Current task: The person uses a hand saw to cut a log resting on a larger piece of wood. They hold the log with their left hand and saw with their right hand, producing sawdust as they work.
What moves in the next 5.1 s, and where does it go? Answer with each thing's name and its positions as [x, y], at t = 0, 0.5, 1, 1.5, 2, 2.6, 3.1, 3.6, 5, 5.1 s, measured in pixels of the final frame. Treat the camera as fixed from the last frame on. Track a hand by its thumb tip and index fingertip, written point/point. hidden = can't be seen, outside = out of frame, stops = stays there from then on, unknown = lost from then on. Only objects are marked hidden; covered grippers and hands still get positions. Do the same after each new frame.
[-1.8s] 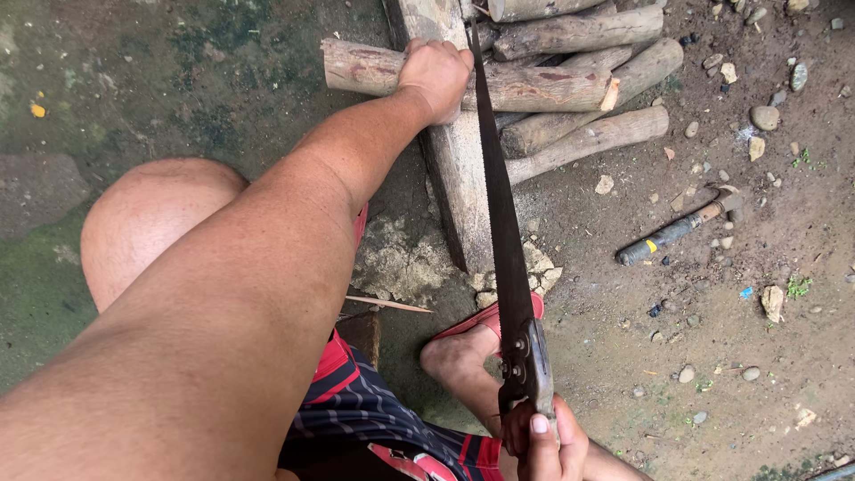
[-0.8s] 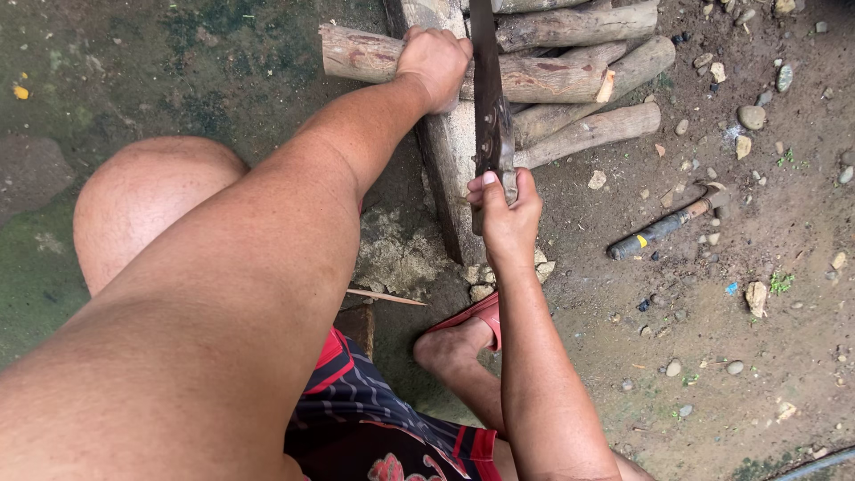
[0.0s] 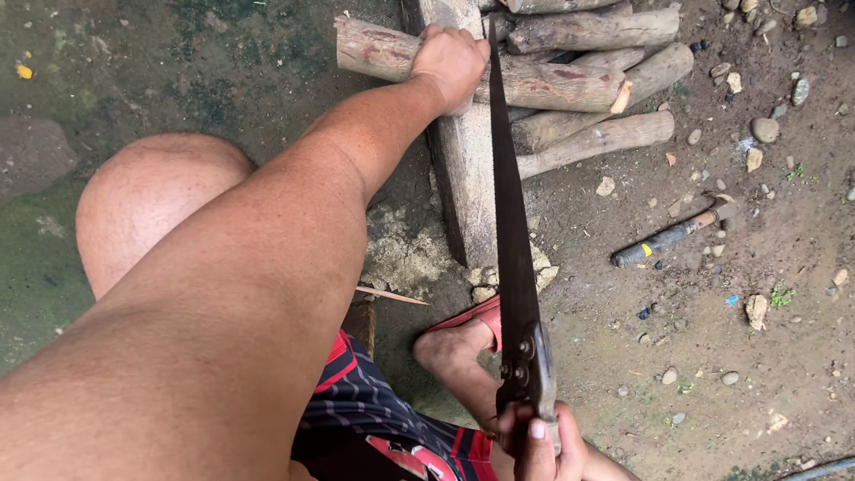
hand saw: [514, 247] [505, 83] [517, 229] [511, 98] [508, 174] [503, 106] [510, 173] [508, 129] [499, 76] [502, 77]
right hand: [541, 420]/[526, 409] [516, 183]/[509, 195] [544, 382]/[534, 393] [531, 197]/[524, 213] [534, 296]/[522, 308] [525, 218]/[518, 238] [531, 300]/[520, 315] [531, 238]/[523, 256] [516, 167]/[509, 182] [512, 172]/[504, 187]

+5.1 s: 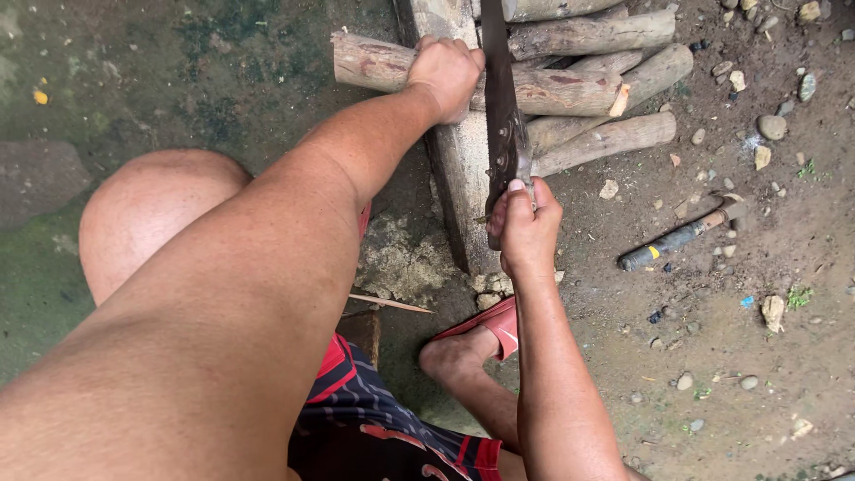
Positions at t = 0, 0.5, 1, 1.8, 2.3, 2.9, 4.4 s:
hand saw: [501, 87] [507, 262] [507, 130] [501, 201] [505, 114] [498, 203] [503, 72]
right hand: [513, 181]/[505, 197] [533, 419]/[519, 413] [517, 257]/[513, 272] [513, 325]/[510, 338] [508, 233]/[504, 249] [515, 336]/[510, 349] [503, 178]/[496, 191]

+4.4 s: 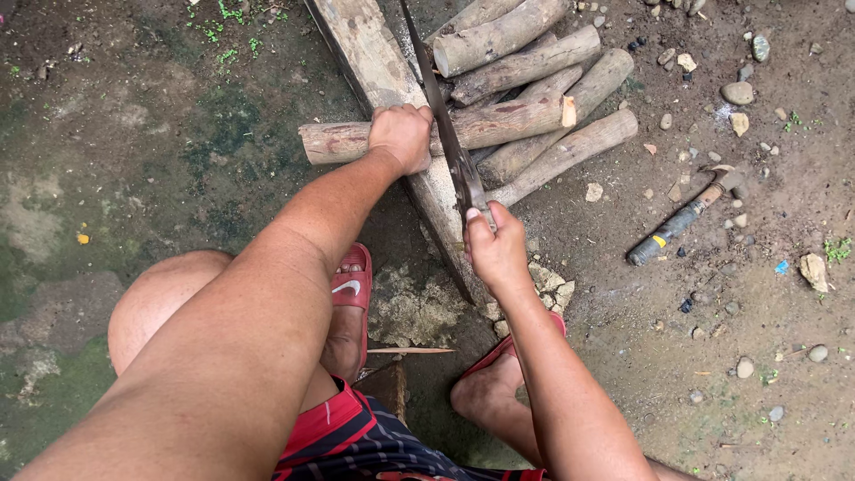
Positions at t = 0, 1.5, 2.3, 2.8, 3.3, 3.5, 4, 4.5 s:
hand saw: [445, 127] [461, 182] [450, 131] [446, 125] [486, 256] [494, 270] [446, 135] [498, 276]
right hand: [472, 214]/[471, 227] [494, 285]/[495, 298] [482, 219]/[480, 233] [474, 208]/[473, 222] [531, 380]/[526, 386] [543, 399]/[538, 410] [477, 212]/[476, 225] [550, 414]/[539, 416]

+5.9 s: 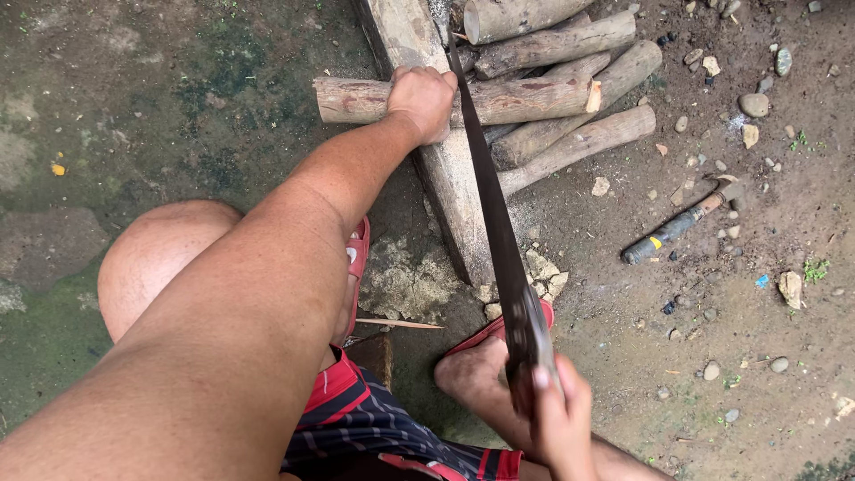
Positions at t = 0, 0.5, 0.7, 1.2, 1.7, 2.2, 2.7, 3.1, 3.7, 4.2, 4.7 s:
hand saw: [501, 238] [469, 106] [477, 147] [495, 221] [469, 107] [482, 164] [491, 186] [470, 104] [504, 233] [472, 127] [504, 258]
right hand: [539, 372]/[529, 373] [489, 192]/[487, 206] [504, 253]/[501, 270] [533, 352]/[521, 352] [491, 196]/[489, 199] [512, 276]/[510, 289] [528, 309]/[523, 318] [493, 191]/[492, 205] [545, 372]/[539, 376] [498, 220]/[496, 234] [546, 415]/[536, 414]

